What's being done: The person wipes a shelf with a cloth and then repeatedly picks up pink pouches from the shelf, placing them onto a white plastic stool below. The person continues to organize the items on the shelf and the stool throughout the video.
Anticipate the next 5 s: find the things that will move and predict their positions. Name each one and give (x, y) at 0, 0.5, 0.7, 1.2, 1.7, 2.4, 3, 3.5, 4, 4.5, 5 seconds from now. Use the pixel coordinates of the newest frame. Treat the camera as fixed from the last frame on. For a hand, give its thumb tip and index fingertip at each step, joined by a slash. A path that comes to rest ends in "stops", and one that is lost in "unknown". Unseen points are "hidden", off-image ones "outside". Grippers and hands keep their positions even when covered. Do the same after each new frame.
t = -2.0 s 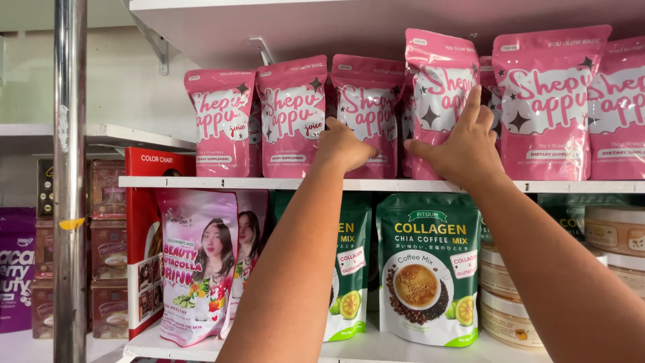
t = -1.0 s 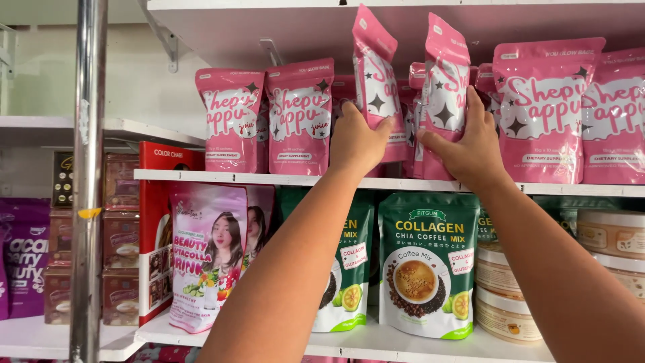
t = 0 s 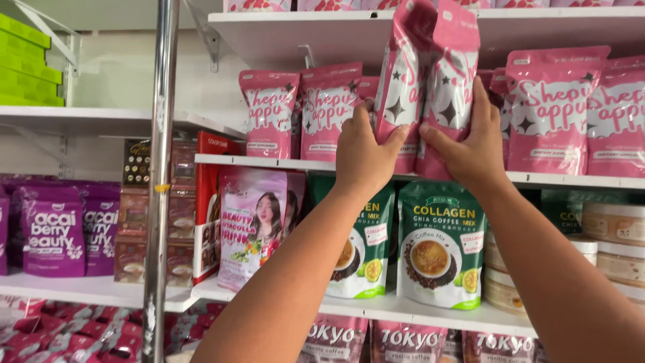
pink Shepu Appu pouch: (401, 89) (358, 132) (341, 158) (313, 236) (311, 283) (199, 352) outside outside outside outside outside
pink Shepu Appu pouch: (450, 91) (415, 132) (394, 164) (365, 242) (362, 287) (254, 360) outside outside outside outside outside
left hand: (406, 130)/(369, 104) (364, 177)/(328, 148) (355, 217)/(320, 193) (332, 295)/(292, 249) (326, 344)/(282, 295) outside outside outside outside outside outside
right hand: (424, 133)/(480, 78) (384, 181)/(450, 114) (366, 225)/(427, 156) (340, 307)/(395, 235) (342, 351)/(385, 286) outside/(279, 361) outside outside outside outside outside

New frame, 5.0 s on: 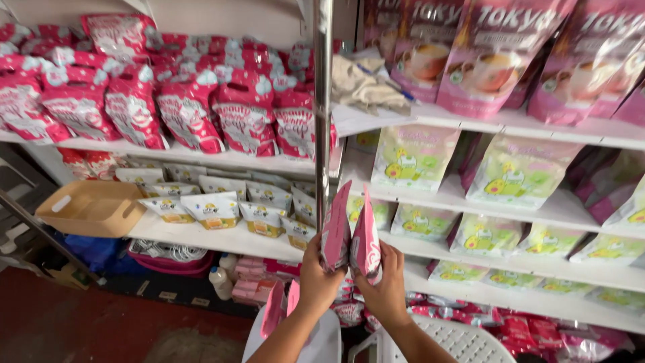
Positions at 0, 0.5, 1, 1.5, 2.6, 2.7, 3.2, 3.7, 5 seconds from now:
pink Shepu Appu pouch: (336, 230) (316, 255) (310, 273) (319, 292) (322, 315) (318, 315) (315, 316) (317, 313) (321, 309)
pink Shepu Appu pouch: (366, 240) (339, 261) (329, 277) (339, 296) (342, 315) (339, 317) (335, 316) (337, 317) (336, 311)
left hand: (345, 262)/(326, 232) (324, 284)/(307, 257) (318, 298)/(302, 276) (326, 312)/(305, 293) (328, 346)/(302, 317) (324, 347)/(302, 317) (322, 340)/(304, 313) (325, 341)/(312, 318) (332, 330)/(319, 300)
right hand: (359, 271)/(382, 241) (333, 288)/(350, 263) (327, 303)/(339, 281) (337, 319)/(345, 298) (336, 337)/(348, 318) (338, 341)/(348, 319) (330, 345)/(346, 319) (330, 339)/(347, 319) (355, 326)/(354, 299)

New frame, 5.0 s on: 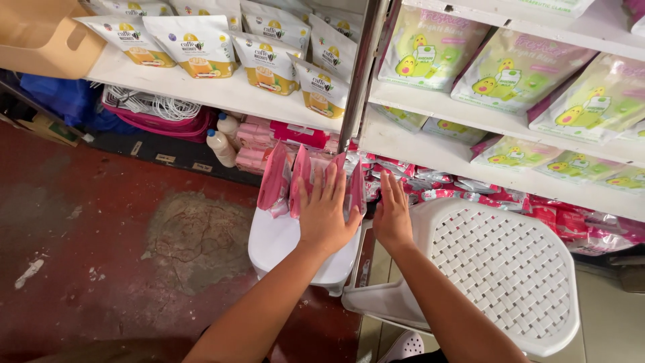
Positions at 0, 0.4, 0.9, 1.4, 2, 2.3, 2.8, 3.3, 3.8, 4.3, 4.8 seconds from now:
left hand: (355, 209)/(339, 170) (374, 179)/(354, 139) (608, 119)/(587, 20) unknown
right hand: (382, 206)/(385, 173) (385, 188)/(407, 155) (582, 151)/outside unknown

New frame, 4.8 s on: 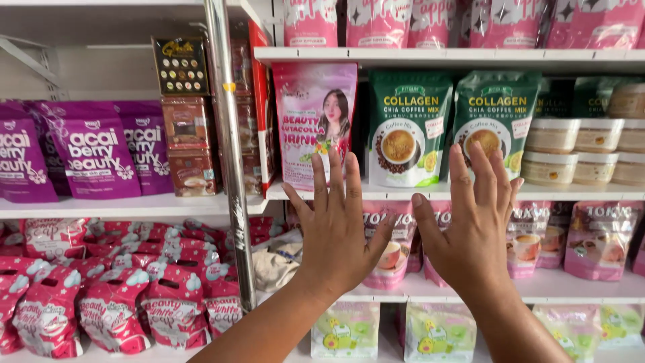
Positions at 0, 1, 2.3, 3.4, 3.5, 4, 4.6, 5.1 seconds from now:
pink Shepu Appu juice pouch: (310, 18) (310, 18) (310, 18) (310, 18) (310, 18) (321, 12) outside outside
pink Shepu Appu juice pouch: (378, 18) (378, 18) (378, 18) (378, 18) (378, 18) (384, 5) outside outside
left hand: (394, 218)/(347, 157) (385, 85)/(346, 9) (358, 39)/outside (340, 52)/(295, 7) (333, 53)/(300, 10) (325, 54)/(288, 9) (355, 21)/(314, 2) (375, 6)/outside
right hand: (417, 200)/(456, 150) (403, 77)/(445, 11) (385, 16)/outside (373, 45)/outside (370, 45)/outside (384, 33)/outside outside outside

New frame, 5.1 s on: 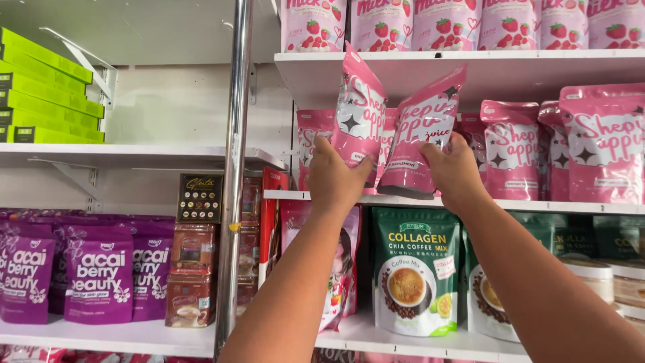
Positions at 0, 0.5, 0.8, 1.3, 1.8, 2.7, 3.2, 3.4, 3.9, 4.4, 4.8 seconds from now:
pink Shepu Appu juice pouch: (360, 109) (327, 143) (305, 194) (252, 281) (209, 338) outside outside outside outside outside outside
pink Shepu Appu juice pouch: (421, 134) (443, 145) (417, 191) (366, 259) (348, 306) outside outside outside outside outside outside
left hand: (372, 159)/(328, 142) (366, 197)/(293, 173) (359, 251)/(300, 216) (324, 324)/(262, 279) outside/(249, 323) outside outside outside outside outside outside
right hand: (422, 143)/(427, 136) (436, 179)/(459, 161) (405, 230)/(432, 204) (358, 306)/(395, 271) outside/(377, 324) outside outside outside outside outside outside

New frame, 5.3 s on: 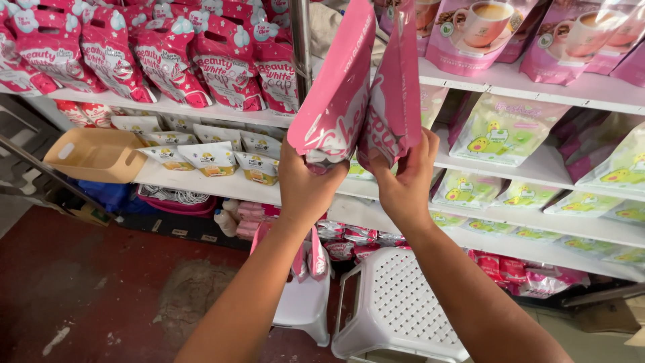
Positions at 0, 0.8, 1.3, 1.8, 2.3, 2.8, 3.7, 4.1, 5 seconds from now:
pink Shepu Appu juice pouch: (333, 93) (291, 135) (255, 208) (218, 287) (206, 312) (216, 301) (228, 289) (231, 285) (240, 274)
pink Shepu Appu juice pouch: (393, 96) (346, 134) (305, 180) (269, 249) (252, 287) (248, 289) (253, 274) (254, 268) (264, 281)
left hand: (345, 159)/(320, 126) (319, 194)/(283, 175) (304, 249)/(260, 239) (273, 315)/(240, 308) (245, 337)/(208, 337) (246, 319)/(218, 319) (254, 305)/(234, 306) (256, 300)/(235, 301) (255, 299)/(234, 296)
right hand: (374, 152)/(399, 123) (341, 189)/(350, 161) (324, 234)/(317, 203) (293, 292)/(285, 264) (268, 321)/(264, 295) (260, 317)/(256, 295) (269, 296)/(264, 283) (270, 291)/(272, 276) (269, 314)/(279, 280)

